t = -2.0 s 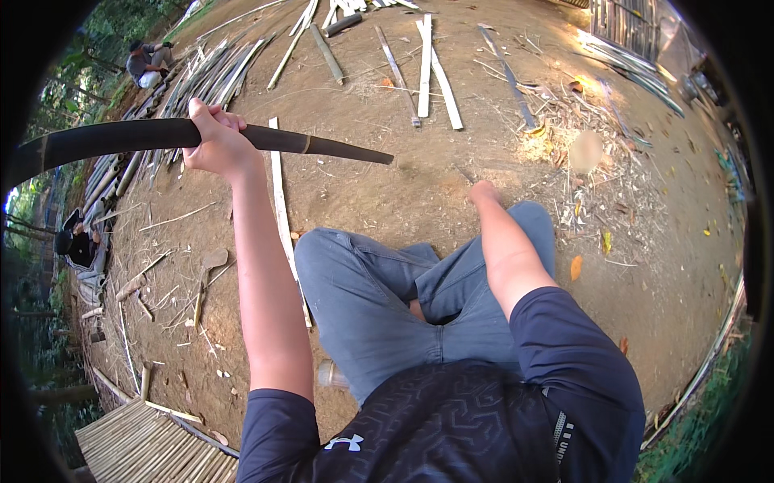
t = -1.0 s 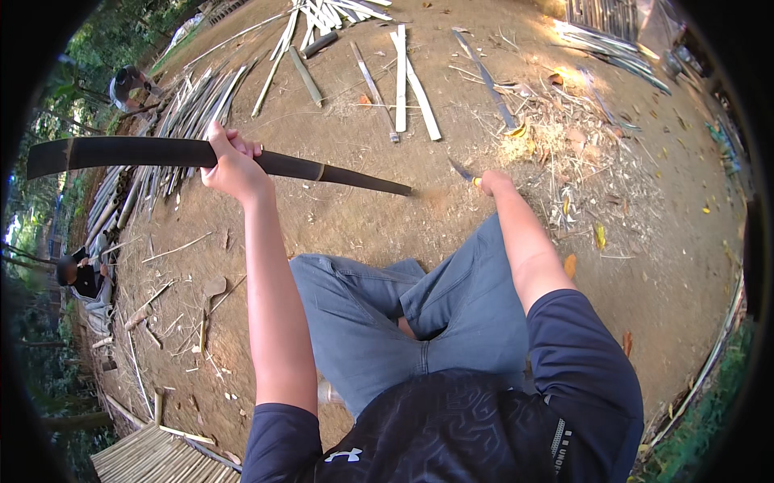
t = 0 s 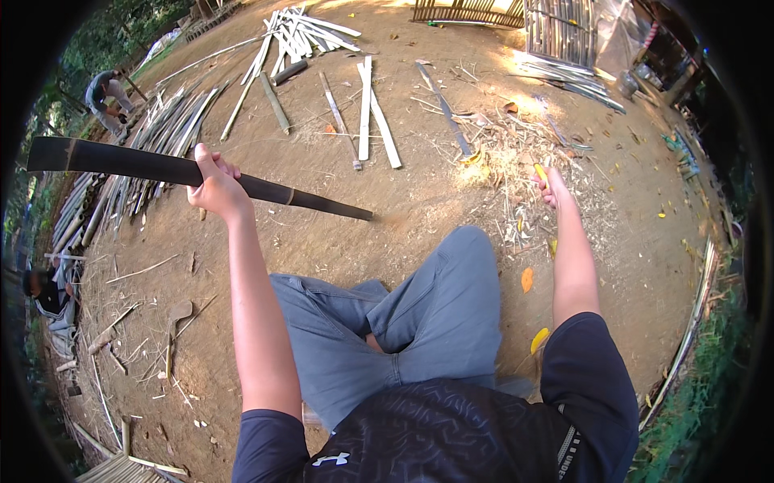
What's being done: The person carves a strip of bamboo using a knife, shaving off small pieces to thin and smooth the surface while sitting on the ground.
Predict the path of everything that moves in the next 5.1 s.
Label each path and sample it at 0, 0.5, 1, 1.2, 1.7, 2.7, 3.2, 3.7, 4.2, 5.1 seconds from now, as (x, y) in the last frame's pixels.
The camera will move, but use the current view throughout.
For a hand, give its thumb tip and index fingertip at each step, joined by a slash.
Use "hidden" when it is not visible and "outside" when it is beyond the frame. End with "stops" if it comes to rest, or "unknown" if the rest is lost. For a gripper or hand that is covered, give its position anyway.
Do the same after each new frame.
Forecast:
dark bamboo strip: (255, 187) (251, 191) (257, 197) (257, 202) (286, 198) (252, 277) (254, 273) (254, 276) (258, 273) (251, 279)
small yellow-handled knife: (539, 170) (524, 166) (470, 182) (470, 180) (461, 183) (379, 221) (349, 229) (335, 236) (369, 229) (335, 240)
left hand: (201, 145)/(216, 158) (201, 150)/(218, 164) (208, 156)/(224, 168) (208, 162)/(225, 174) (256, 155)/(273, 162) (252, 254)/(266, 266) (261, 248)/(274, 262) (261, 251)/(273, 264) (264, 249)/(276, 263) (256, 252)/(267, 265)
right hand: (544, 167)/(533, 178) (526, 164)/(517, 172) (464, 204)/(472, 208) (465, 201)/(474, 205) (468, 208)/(475, 203) (386, 231)/(390, 244) (356, 231)/(369, 241) (346, 241)/(361, 244) (373, 234)/(386, 240) (350, 246)/(361, 253)

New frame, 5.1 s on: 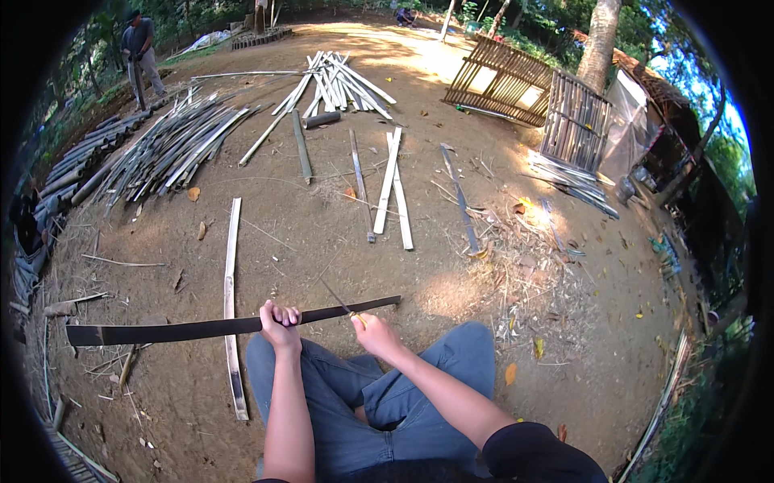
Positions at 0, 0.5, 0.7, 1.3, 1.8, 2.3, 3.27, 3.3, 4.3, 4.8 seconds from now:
small yellow-handled knife: (345, 307) (384, 299) (355, 307) (357, 313) (390, 308) (363, 308) (381, 310) (381, 309) (384, 304) (375, 313)
right hand: (359, 317)/(367, 325) (390, 305)/(397, 314) (369, 316)/(374, 323) (365, 315)/(374, 318) (397, 316)/(404, 322) (374, 319)/(378, 326) (390, 322)/(395, 331) (389, 322)/(395, 330) (388, 316)/(395, 320) (381, 320)/(387, 324)

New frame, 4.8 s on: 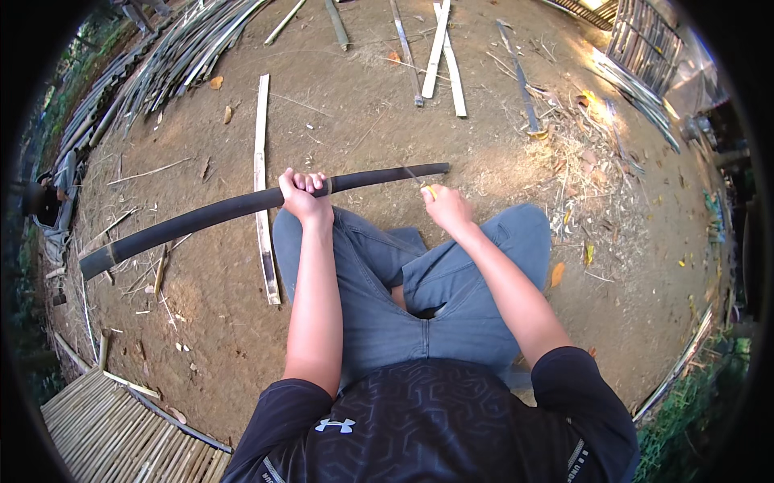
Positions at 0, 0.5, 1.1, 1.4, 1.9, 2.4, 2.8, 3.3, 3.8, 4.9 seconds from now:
small yellow-handled knife: (420, 182) (415, 176) (423, 178) (433, 172) (401, 178) (376, 184) (372, 179) (368, 180) (372, 182) (378, 181)
right hand: (426, 190)/(433, 195) (428, 187)/(434, 192) (428, 186)/(432, 189) (440, 183)/(445, 192) (412, 187)/(414, 184) (389, 195)/(391, 198) (385, 189)/(390, 194) (379, 188)/(385, 196) (382, 192)/(388, 197) (387, 192)/(395, 199)

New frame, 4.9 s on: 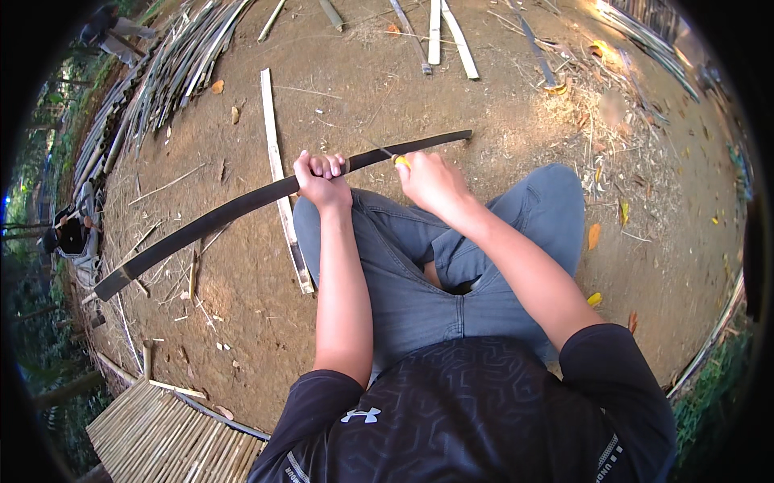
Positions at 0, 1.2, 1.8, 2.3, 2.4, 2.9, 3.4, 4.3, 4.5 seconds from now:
small yellow-handled knife: (393, 156) (403, 150) (432, 149) (425, 154) (423, 150) (460, 141) (461, 142) (465, 139) (472, 140)
right hand: (403, 165)/(414, 172) (412, 160)/(421, 167) (432, 160)/(441, 165) (435, 167)/(443, 163) (436, 166)/(445, 160) (462, 149)/(468, 154) (462, 149)/(468, 156) (467, 142)/(473, 147) (474, 142)/(481, 147)

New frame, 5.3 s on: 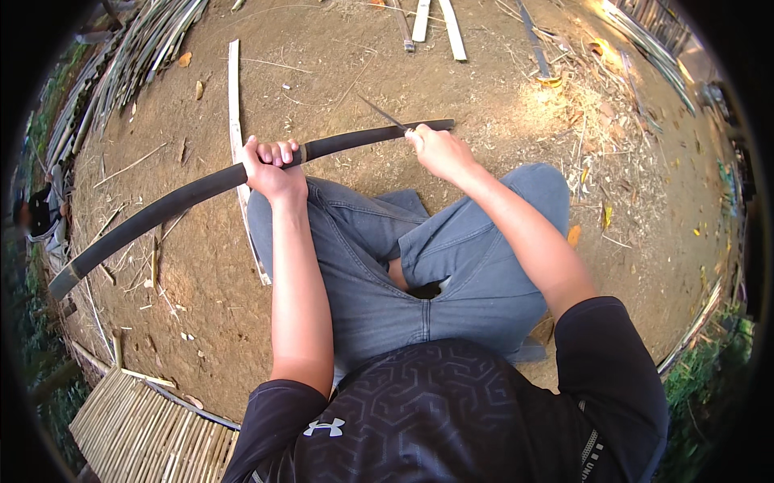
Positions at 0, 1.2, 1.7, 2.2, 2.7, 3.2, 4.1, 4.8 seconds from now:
small yellow-handled knife: (398, 124) (431, 129) (413, 133) (431, 128) (458, 134) (438, 122) (429, 126) (451, 128)
right hand: (413, 133)/(423, 139) (437, 138)/(446, 143) (420, 142)/(432, 143) (435, 138)/(443, 139) (461, 140)/(468, 143) (443, 132)/(453, 139) (435, 134)/(447, 140) (447, 134)/(455, 142)

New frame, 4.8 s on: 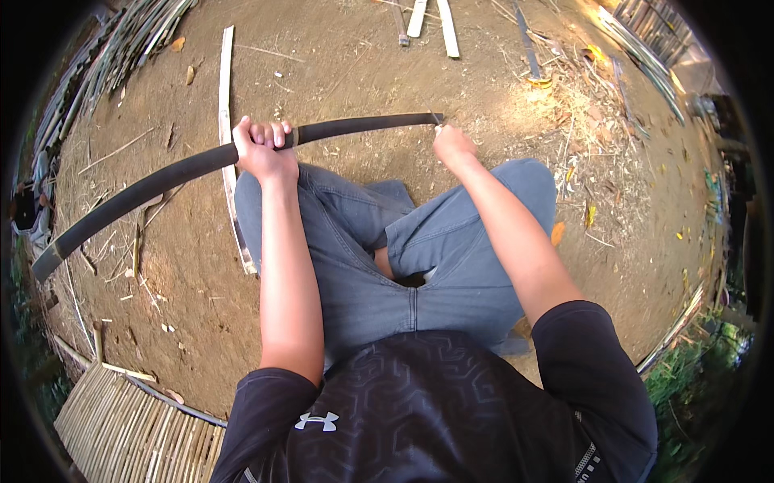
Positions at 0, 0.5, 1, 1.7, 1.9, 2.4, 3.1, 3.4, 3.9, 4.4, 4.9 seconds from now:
small yellow-handled knife: (438, 123) (443, 129) (420, 124) (438, 132) (442, 126) (440, 127) stops
left hand: (242, 120)/(254, 141) (244, 122)/(254, 144) (242, 125)/(253, 145) (230, 131)/(248, 144) (232, 128)/(250, 143) (230, 131)/(250, 141) (226, 133)/(247, 143) (226, 134)/(247, 144) (224, 135)/(246, 145) (234, 127)/(255, 137) (227, 134)/(248, 142)
right hand: (433, 129)/(441, 136) (446, 136)/(451, 140) (424, 133)/(435, 139) (436, 144)/(442, 147) (441, 143)/(447, 143) (435, 150)/(441, 148) (433, 149)/(438, 148) (427, 154)/(431, 153) (425, 154)/(428, 153) (430, 156)/(432, 153) (429, 153)/(426, 160)

